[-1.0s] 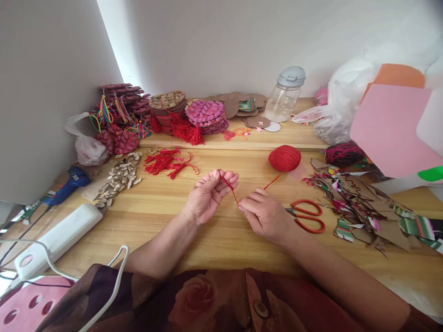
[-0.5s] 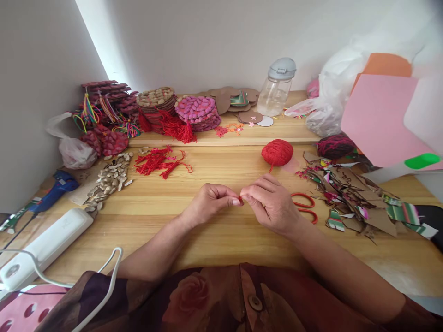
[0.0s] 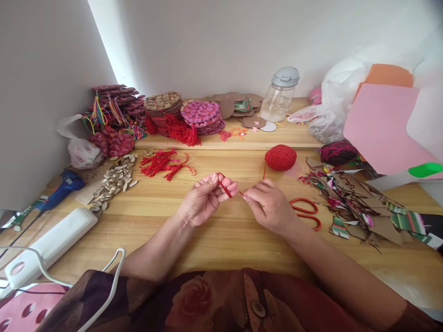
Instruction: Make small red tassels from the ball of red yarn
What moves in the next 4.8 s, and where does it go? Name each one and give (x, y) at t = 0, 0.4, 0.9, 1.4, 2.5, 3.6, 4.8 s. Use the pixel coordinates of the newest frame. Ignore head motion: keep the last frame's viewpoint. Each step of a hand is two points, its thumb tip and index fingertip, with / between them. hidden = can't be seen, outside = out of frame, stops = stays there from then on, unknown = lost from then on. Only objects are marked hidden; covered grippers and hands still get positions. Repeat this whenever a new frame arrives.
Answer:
red-handled scissors: (302, 212) (302, 212) (302, 212) (302, 212) (302, 212) (281, 230) (264, 231)
bundle of looped red yarn: (225, 188) (232, 184) (243, 202) (234, 202) (240, 213) (237, 209) (238, 219)
left hand: (220, 177)/(222, 181) (233, 185)/(232, 186) (246, 206)/(244, 207) (236, 191)/(235, 194) (247, 209)/(247, 207) (247, 208)/(243, 202) (249, 219)/(245, 212)
right hand: (247, 197)/(246, 203) (240, 210)/(242, 217) (250, 197)/(248, 204) (257, 187)/(252, 182) (250, 195)/(239, 195) (283, 231)/(283, 230) (254, 239)/(273, 235)

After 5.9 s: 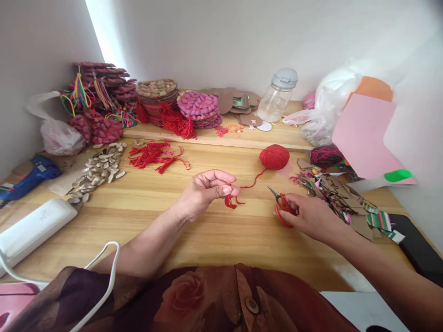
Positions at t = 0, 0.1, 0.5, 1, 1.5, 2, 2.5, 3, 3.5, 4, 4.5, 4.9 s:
red-handled scissors: (282, 205) (283, 203) (278, 200) (287, 200) (287, 200) (287, 200) (287, 200) (287, 200) (276, 205) (276, 201) (275, 219) (268, 197)
bundle of looped red yarn: (229, 199) (227, 196) (205, 210) (239, 210) (238, 217) (241, 214) (236, 192) (211, 204) (220, 202) stops
left hand: (233, 189)/(232, 181) (232, 188)/(231, 179) (231, 193)/(229, 186) (241, 203)/(240, 183) (242, 208)/(242, 185) (244, 204)/(244, 189) (234, 201)/(230, 211) (207, 226)/(209, 209) (209, 215)/(211, 216) (242, 201)/(241, 202) (231, 178)/(227, 179) (229, 175)/(224, 178)
right hand: (279, 209)/(292, 213) (282, 206)/(292, 210) (278, 202)/(283, 201) (254, 211)/(251, 195) (241, 213)/(236, 206) (242, 200)/(241, 204) (244, 179)/(244, 183) (225, 181)/(224, 184) (266, 185)/(262, 185) (279, 204)/(283, 204) (269, 211)/(265, 224) (263, 183)/(259, 206)

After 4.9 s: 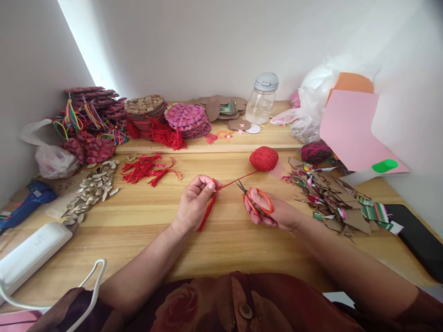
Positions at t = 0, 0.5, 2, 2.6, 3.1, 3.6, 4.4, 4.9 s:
red-handled scissors: (255, 201) (252, 195) (275, 216) (286, 205) (289, 188) (262, 228) (252, 210) (253, 208)
left hand: (216, 183)/(212, 185) (215, 184)/(211, 186) (232, 175)/(233, 174) (249, 202)/(249, 204) (222, 231)/(227, 232) (191, 238)/(195, 239) (185, 243)/(188, 246) (183, 246)/(187, 249)
right hand: (250, 188)/(250, 211) (244, 184)/(249, 205) (265, 214)/(267, 225) (279, 196)/(275, 213) (284, 178)/(278, 194) (252, 215)/(255, 241) (238, 203)/(250, 223) (238, 201)/(250, 221)

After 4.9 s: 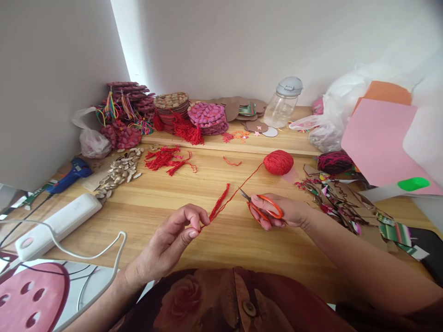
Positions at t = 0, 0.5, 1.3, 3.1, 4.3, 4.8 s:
red-handled scissors: (263, 207) (264, 205) (252, 209) (268, 291) (273, 205) (275, 207)
left hand: (196, 229)/(199, 232) (193, 229)/(195, 233) (192, 235)/(194, 239) (240, 181)/(238, 182) (229, 198)/(223, 203) (220, 196)/(214, 201)
right hand: (249, 197)/(258, 219) (251, 196)/(262, 220) (242, 197)/(254, 224) outside (261, 195)/(269, 215) (258, 204)/(273, 214)

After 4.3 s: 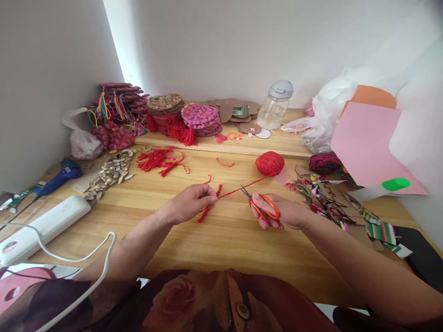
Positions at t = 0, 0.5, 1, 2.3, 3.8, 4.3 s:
red-handled scissors: (262, 206) (263, 208) (270, 237) (288, 234) (249, 205) (246, 201)
long strand of red yarn: hidden (210, 199) (193, 187) hidden (193, 190) (193, 190)
left hand: (219, 199)/(213, 204) (210, 197)/(205, 201) (196, 185)/(190, 187) (239, 186)/(235, 190) (190, 218)/(187, 222) (189, 218)/(186, 223)
right hand: (250, 195)/(258, 215) (248, 204)/(262, 215) (254, 238)/(266, 246) (271, 227)/(278, 244) (237, 197)/(249, 219) (234, 193)/(249, 209)

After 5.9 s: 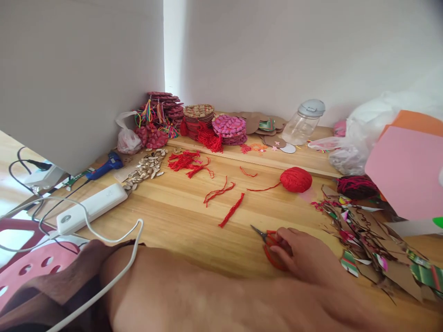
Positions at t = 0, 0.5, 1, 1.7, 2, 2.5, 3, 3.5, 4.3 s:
ball of red yarn: (296, 180) (296, 180) (296, 180) (296, 180) (296, 180) (296, 180) (294, 177) (296, 176) (304, 174)
red-handled scissors: (273, 245) (308, 248) stops
short piece of red yarn: (248, 174) (246, 173) (247, 190) (221, 173) (212, 167) (216, 171) (220, 170) (208, 166) (209, 166)
long strand of red yarn: (219, 192) (219, 192) (219, 192) (219, 192) (219, 192) (219, 192) (219, 192) (219, 192) (234, 171)
long strand of red yarn: (218, 195) (218, 195) (218, 195) (218, 195) (218, 195) (218, 195) (218, 195) (218, 195) (235, 173)
long strand of red yarn: (218, 190) (218, 190) (218, 190) (218, 190) (218, 190) (218, 190) (218, 190) (218, 190) (237, 170)
right hand: (275, 245)/(279, 247) (252, 178)/(251, 177) (252, 190)/(252, 193) (282, 251)/(287, 247) (283, 258)/(288, 262) (318, 231)/(320, 227) (296, 186)/(300, 167) (284, 180)/(294, 164) (248, 170)/(245, 171)

